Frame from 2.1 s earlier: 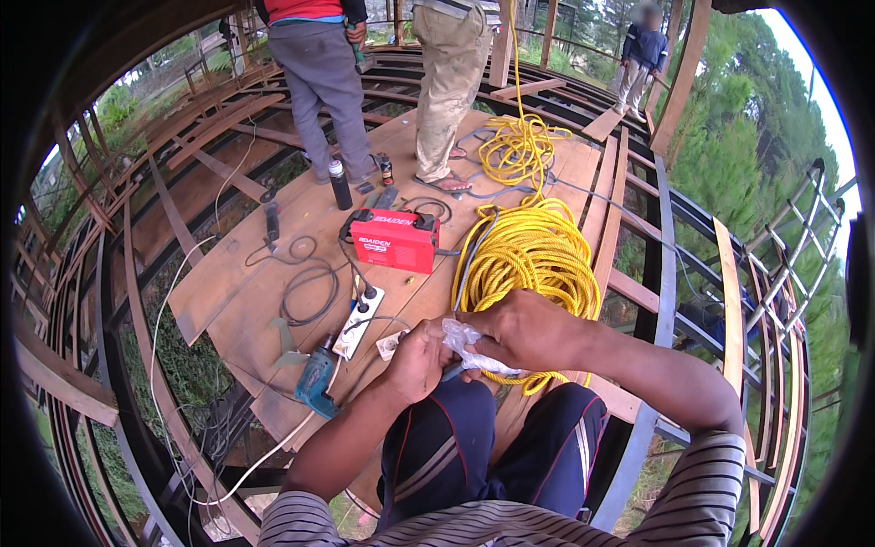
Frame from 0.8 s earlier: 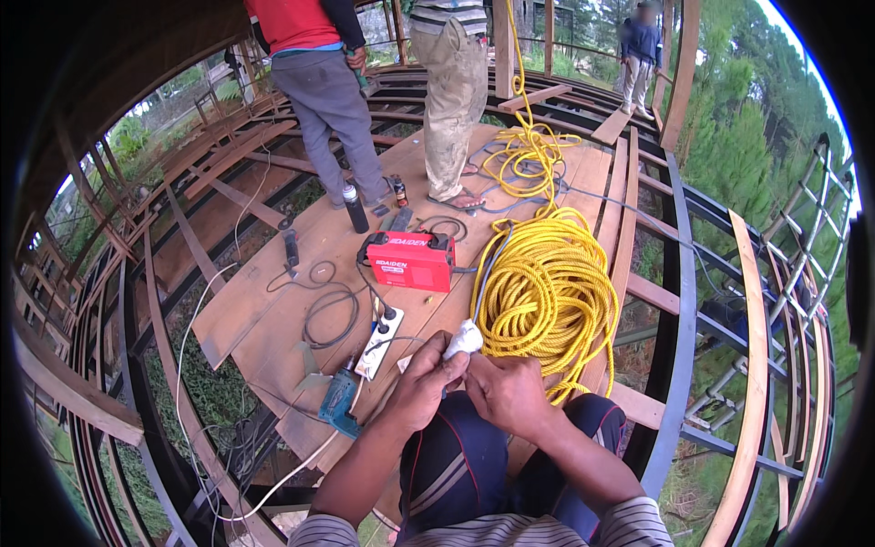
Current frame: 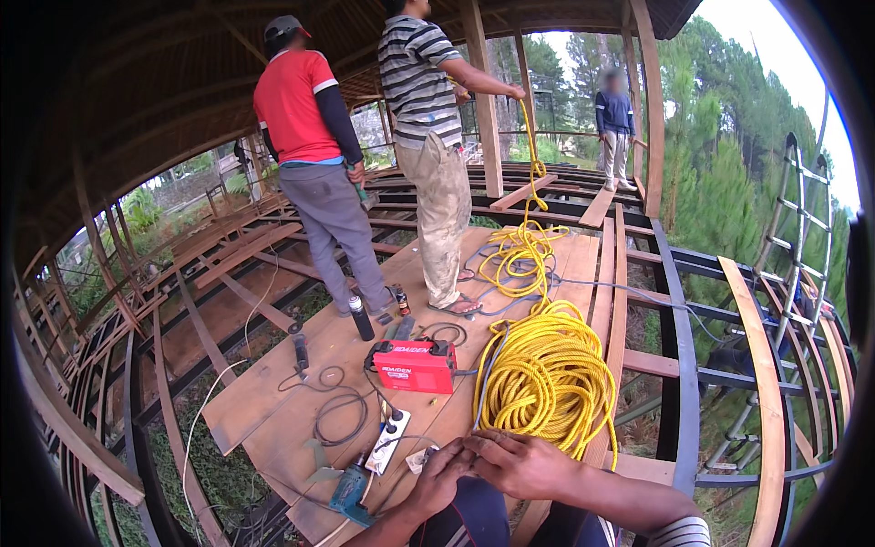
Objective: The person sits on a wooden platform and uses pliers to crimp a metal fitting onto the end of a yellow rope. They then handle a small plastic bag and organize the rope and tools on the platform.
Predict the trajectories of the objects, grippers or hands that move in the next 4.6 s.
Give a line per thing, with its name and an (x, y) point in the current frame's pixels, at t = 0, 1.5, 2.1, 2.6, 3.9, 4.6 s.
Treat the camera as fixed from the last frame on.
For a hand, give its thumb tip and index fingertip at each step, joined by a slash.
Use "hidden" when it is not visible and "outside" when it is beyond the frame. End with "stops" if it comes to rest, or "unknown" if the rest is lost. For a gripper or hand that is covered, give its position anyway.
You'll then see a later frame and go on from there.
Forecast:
white plastic wrap on cable splice: hidden (442, 448) (313, 479) (373, 464) (441, 453) (409, 447)
grey-blue welding cable with plug: (484, 376) (484, 368) (429, 428) (437, 393) (490, 400) (493, 403)
left hand: (465, 457)/(479, 437) (447, 458)/(452, 456) (309, 482)/(322, 481) (359, 462)/(377, 463) (432, 459)/(437, 453) (398, 451)/(402, 453)
right hand: (490, 471)/(478, 456) (459, 437)/(465, 421) (453, 463)/(453, 459) (449, 457)/(453, 456) (464, 493)/(465, 486) (464, 504)/(464, 502)

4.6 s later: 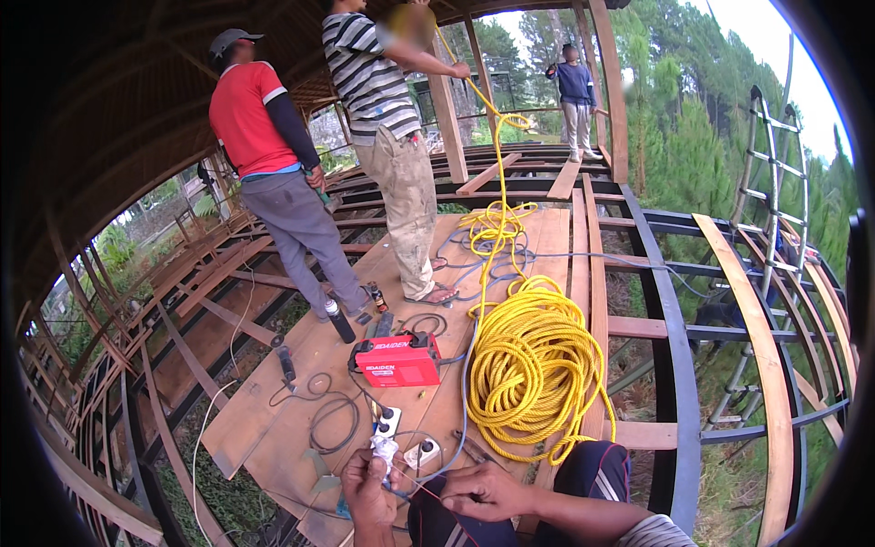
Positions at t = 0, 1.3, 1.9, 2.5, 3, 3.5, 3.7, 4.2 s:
white plastic wrap on cable splice: (384, 451) (406, 468) (419, 461) (389, 446) (435, 464) (416, 449) (408, 443) (390, 457)
grey-blue welding cable with plug: (463, 397) (442, 401) (449, 394) (404, 415) (417, 404) (421, 385) (423, 406) (423, 402)
left hand: (373, 457)/(379, 458) (418, 487)/(424, 483) (406, 466)/(411, 463) (372, 446)/(379, 451) (419, 467)/(422, 466) (415, 453)/(412, 446) (395, 456)/(395, 445) (381, 466)/(388, 459)
right hand: (448, 505)/(448, 502) (423, 490)/(418, 494) (435, 488)/(436, 479) (406, 519)/(414, 509) (413, 449)/(410, 457) (410, 458)/(403, 445) (405, 479)/(397, 457) (409, 495)/(407, 492)

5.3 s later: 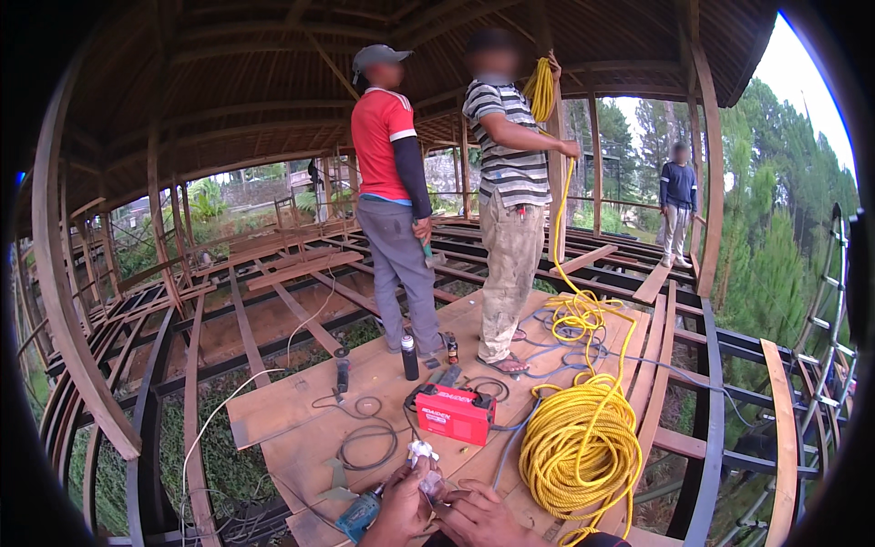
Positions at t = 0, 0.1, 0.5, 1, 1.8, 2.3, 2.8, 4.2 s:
white plastic wrap on cable splice: (425, 465) (430, 463) (442, 456) (448, 458) (434, 467) (475, 483) hidden (485, 511)
left hand: (420, 462)/(432, 464) (422, 459)/(433, 461) (431, 455)/(440, 451) (430, 455)/(436, 450) (419, 466)/(427, 451) (476, 491)/(481, 482) (492, 500)/(499, 497) (486, 501)/(487, 484)
right hand: (448, 521)/(443, 516) (455, 517)/(447, 507) (467, 490)/(461, 475) (462, 508)/(460, 498) (464, 463)/(447, 446) (479, 486)/(473, 479) (495, 499)/(480, 487) (510, 485)/(508, 490)

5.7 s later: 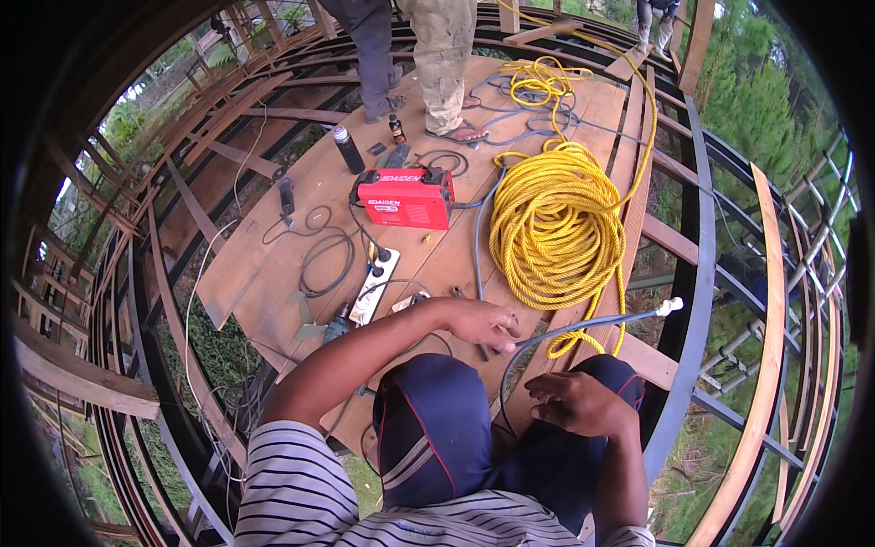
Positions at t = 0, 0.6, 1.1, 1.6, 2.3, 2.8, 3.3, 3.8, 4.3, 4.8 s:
coil of yellow rope: (556, 228) (556, 228) (569, 214) (573, 207) (580, 203) (585, 199) (563, 192) (538, 199) (559, 233) (559, 233)
left hand: (506, 357)/(516, 335) (374, 363)/(385, 364) (366, 390)/(368, 386) (353, 268)/(354, 271) (484, 148)/(465, 129) (600, 164)/(572, 161) (584, 236)/(563, 242) (427, 205)/(428, 193) (291, 321)/(295, 323) (302, 244)/(302, 247)
right hand: (539, 408)/(535, 387) (495, 268)/(503, 259) (513, 237)/(524, 222) (534, 184)/(555, 164) (517, 267)/(524, 238) (543, 229)/(544, 221) (581, 169)/(581, 171) (481, 245)/(481, 244) (407, 306)/(409, 303) (408, 332)/(410, 326)

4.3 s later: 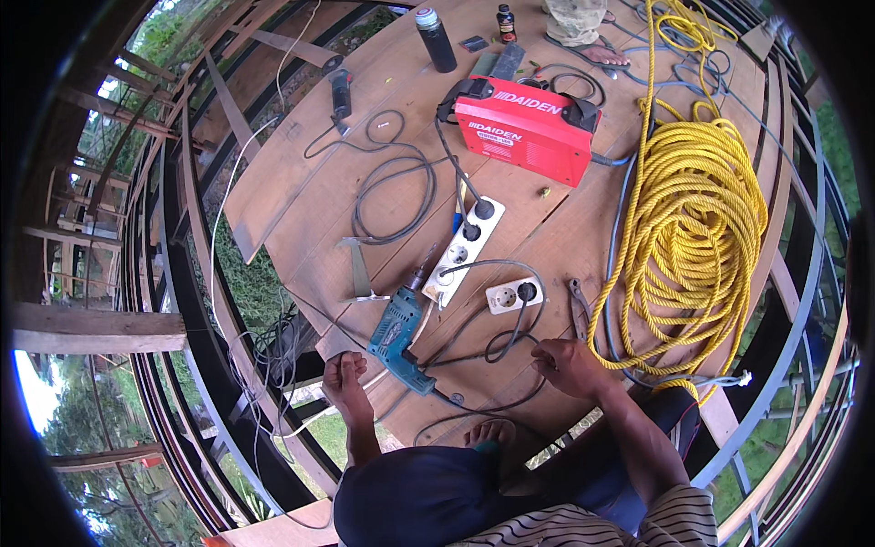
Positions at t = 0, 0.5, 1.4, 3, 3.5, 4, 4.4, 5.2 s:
grey-blue welding cable with plug: (611, 260) (611, 260) (611, 260) (629, 233) (527, 274) (522, 275) (552, 218) (591, 224)
coil of yellow rope: (690, 232) (690, 232) (690, 232) (690, 232) (704, 227) (697, 215) (726, 211) (716, 113)
left hand: (345, 354)/(351, 353) (363, 212)/(363, 213) (559, 166)/(551, 151) (656, 67)/(645, 72) (658, 135)/(654, 168) (686, 169)/(666, 218) (690, 167)/(672, 217) (668, 181)/(662, 201)
right hand: (537, 366)/(539, 356) (528, 399)/(530, 386) (658, 283)/(680, 260) (706, 253)/(682, 227) (722, 258)/(728, 248) (669, 333)/(683, 317) (695, 280)/(712, 244) (701, 163)/(671, 150)

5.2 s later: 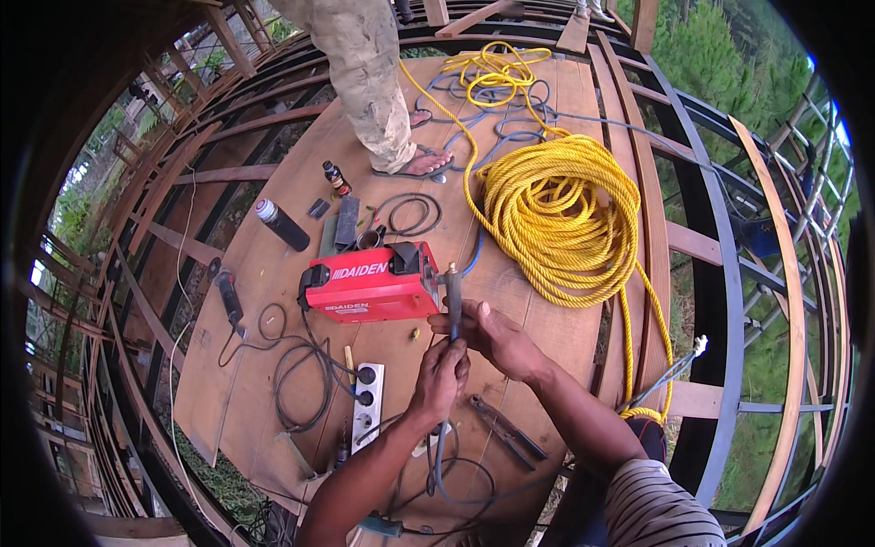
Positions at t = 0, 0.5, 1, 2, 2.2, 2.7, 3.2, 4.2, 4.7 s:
grey-blue welding cable with plug: (450, 362) (491, 360) (493, 352) (486, 354) (486, 350) (484, 362) (486, 367) (472, 377) (472, 377)
red welding machine: (372, 283) (386, 276) (401, 270) (405, 267) (404, 267) (402, 268) (390, 267) (289, 386) (305, 376)
left hand: (452, 339)/(455, 359) (442, 273)/(410, 243) (461, 277)/(428, 237) (471, 278)/(431, 234) unknown
right hand: (480, 297)/(455, 294) (483, 260)/(480, 255) (480, 259)/(477, 254) (470, 246)/(473, 251) (473, 257)/(473, 252) (462, 255)/(465, 258) (456, 261)/(456, 253) (309, 388)/(303, 379) (279, 374)/(267, 367)

